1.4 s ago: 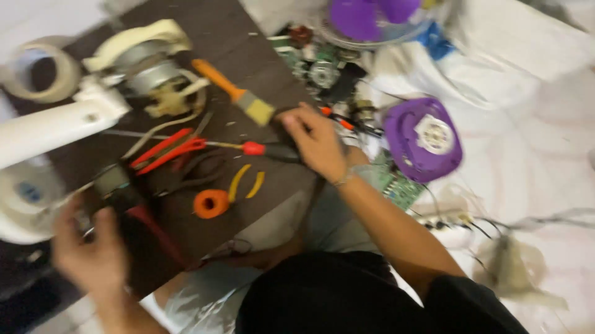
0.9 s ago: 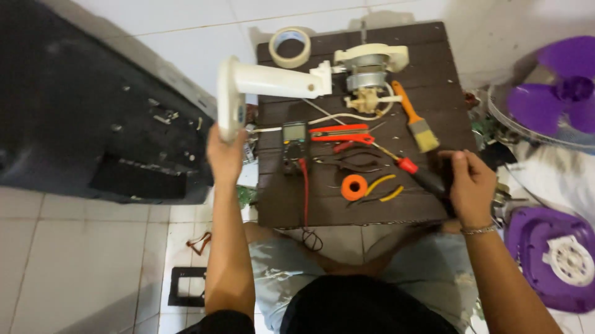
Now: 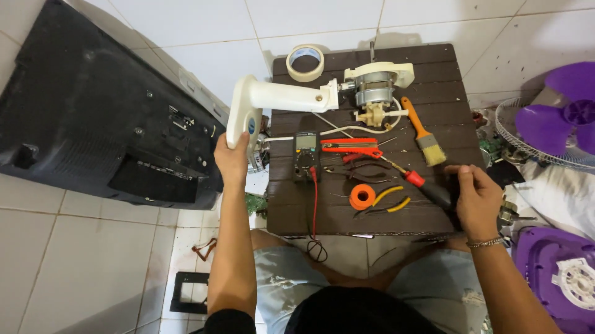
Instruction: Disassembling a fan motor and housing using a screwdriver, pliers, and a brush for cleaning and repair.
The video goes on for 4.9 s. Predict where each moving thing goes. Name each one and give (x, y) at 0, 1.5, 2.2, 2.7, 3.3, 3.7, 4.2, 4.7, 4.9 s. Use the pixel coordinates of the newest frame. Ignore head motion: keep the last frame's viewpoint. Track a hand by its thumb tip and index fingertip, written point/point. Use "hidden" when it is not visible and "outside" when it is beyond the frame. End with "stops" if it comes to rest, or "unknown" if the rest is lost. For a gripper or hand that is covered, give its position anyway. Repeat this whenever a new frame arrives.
white fan stand with base: (271, 100) (271, 99) (238, 93) (223, 103) (226, 116) (241, 128) (247, 131) (248, 97) (248, 97)
fan motor with cream housing and cord: (376, 90) (376, 90) (385, 81) (377, 87) (375, 80) (381, 83) (378, 80) (371, 74) (373, 71)
left hand: (245, 135)/(237, 135) (281, 154)/(282, 146) (290, 106)/(292, 82) (228, 92)/(214, 61) (222, 106)/(208, 87) (239, 114)/(228, 102) (234, 105)/(220, 102) (268, 118)/(260, 114) (295, 50)/(287, 51)
right hand: (464, 170)/(450, 171) (403, 71)/(410, 46) (397, 66)/(400, 59) (398, 69)/(399, 61) (397, 64)/(399, 58) (402, 66)/(398, 64) (394, 63)/(397, 59) (393, 62)/(399, 60) (401, 62)/(405, 59)

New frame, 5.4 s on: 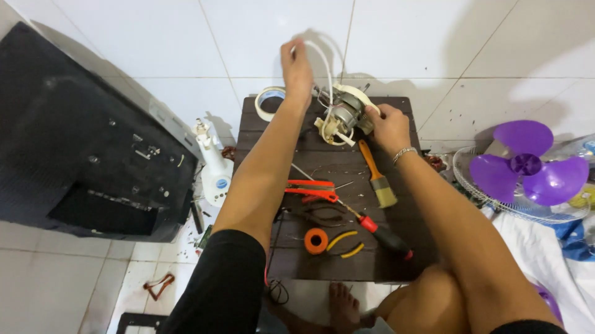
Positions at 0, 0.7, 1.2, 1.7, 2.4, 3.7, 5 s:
fan motor with cream housing and cord: (346, 113) (349, 99) (350, 107) stops
purple three-blade fan propeller: (525, 164) (525, 164) (525, 164) (531, 161) (476, 175) (467, 184) (467, 184)
round white wire fan grille: (521, 182) (521, 182) (521, 182) (523, 174) (477, 179) (472, 184) (472, 184)
orange and black soldering iron: hidden hidden (433, 242) (433, 242) (433, 242) (433, 242) (419, 226)
left hand: (301, 46)/(303, 42) (305, 100)/(299, 89) unknown
right hand: (371, 109)/(372, 116) (367, 99)/(379, 105) (524, 168)/(535, 178) (514, 214)/(520, 218) (476, 226)/(475, 222) (465, 236)/(472, 235) (420, 231)/(419, 227)

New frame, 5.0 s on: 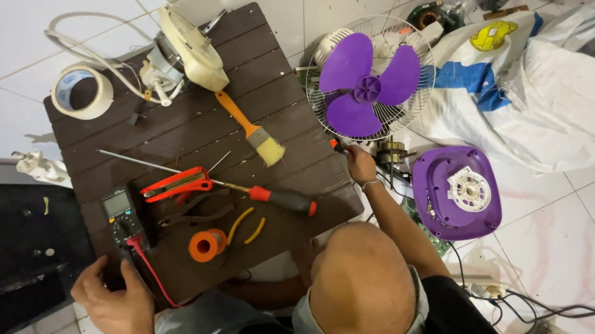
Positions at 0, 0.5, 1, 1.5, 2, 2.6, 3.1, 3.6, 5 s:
fan motor with cream housing and cord: (183, 58) (183, 58) (183, 58) (183, 58) (192, 70) (181, 77) (177, 98) (173, 105) (166, 111)
long screwdriver with red and black handle: (223, 183) (223, 183) (223, 183) (223, 183) (223, 183) (223, 183) (223, 183) (247, 192) (306, 129)
purple three-blade fan propeller: (367, 89) (367, 89) (352, 110) stops
left hand: (127, 266)/(103, 262) (129, 267)/(105, 263) (127, 276)/(103, 269) (131, 276)/(111, 269) (142, 269)/(119, 265) (138, 240)/(78, 229) (170, 107)/(133, 79) (155, 90)/(139, 94) (122, 97)/(141, 101)
right hand: (348, 154)/(346, 149) (359, 156)/(359, 150) (377, 121)/(372, 109) (218, 108)/(228, 65) (194, 57)/(204, 29) (196, 50)/(206, 65) (182, 49)/(196, 81) (260, 217)/(252, 188) (356, 155)/(333, 139)

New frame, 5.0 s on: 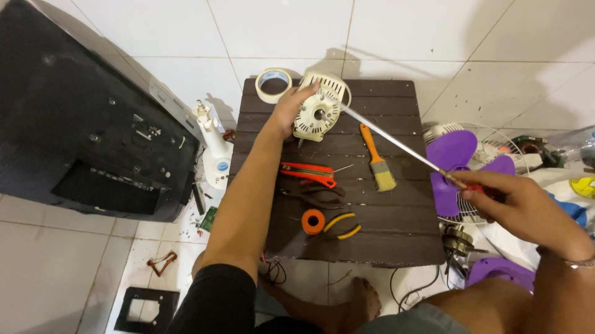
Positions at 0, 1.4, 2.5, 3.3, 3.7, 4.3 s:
long screwdriver with red and black handle: (430, 164) (453, 123) (458, 138) (428, 147) (440, 134) (458, 132)
left hand: (314, 86)/(313, 94) (334, 95)/(305, 91) stops
right hand: (468, 198)/(452, 179) (510, 136)/(495, 133) (476, 137)/(480, 141) (435, 151)/(437, 156) (434, 139)/(428, 123) (415, 125)/(420, 120)

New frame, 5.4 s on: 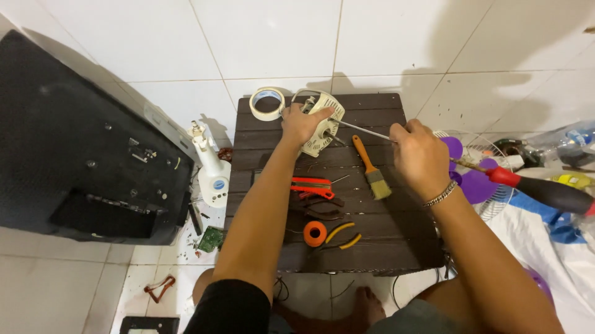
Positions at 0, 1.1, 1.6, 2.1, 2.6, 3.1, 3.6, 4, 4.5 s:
long screwdriver with red and black handle: (460, 162) (463, 171) (464, 176) (389, 166) (471, 173) (431, 179) (426, 181) (438, 166) (425, 160)
left hand: (332, 104)/(302, 107) (327, 113)/(317, 106) (327, 111)/(315, 101) (270, 93)/(284, 99) (326, 101)/(317, 96) (317, 107)/(312, 104) (317, 105)/(311, 103) (308, 103)/(310, 103) (306, 102)/(308, 100)
right hand: (397, 143)/(399, 142) (401, 147)/(402, 145) (413, 143)/(414, 141) (411, 190)/(403, 179) (529, 213)/(514, 193) (483, 217)/(478, 195) (477, 218)/(473, 196) (495, 187)/(491, 191) (461, 184)/(466, 171)

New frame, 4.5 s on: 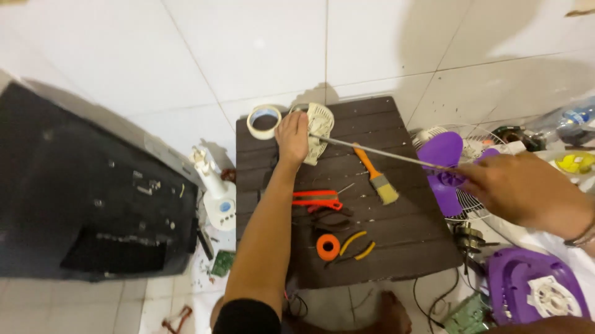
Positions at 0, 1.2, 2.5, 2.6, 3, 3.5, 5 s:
long screwdriver with red and black handle: (428, 164) (451, 169) (488, 197) (470, 190) (440, 176) (471, 187) (414, 168)
left hand: (304, 119)/(305, 116) (304, 113)/(304, 114) (303, 125)/(305, 116) (304, 126)/(305, 120) (305, 128)/(306, 126) (310, 141)/(313, 120) (296, 110)/(311, 121)
right hand: (467, 185)/(470, 171) (406, 160)/(412, 161) (439, 186)/(436, 177) (426, 177)/(422, 170) (394, 164)/(391, 161) (421, 180)/(416, 174) (465, 199)/(453, 185)

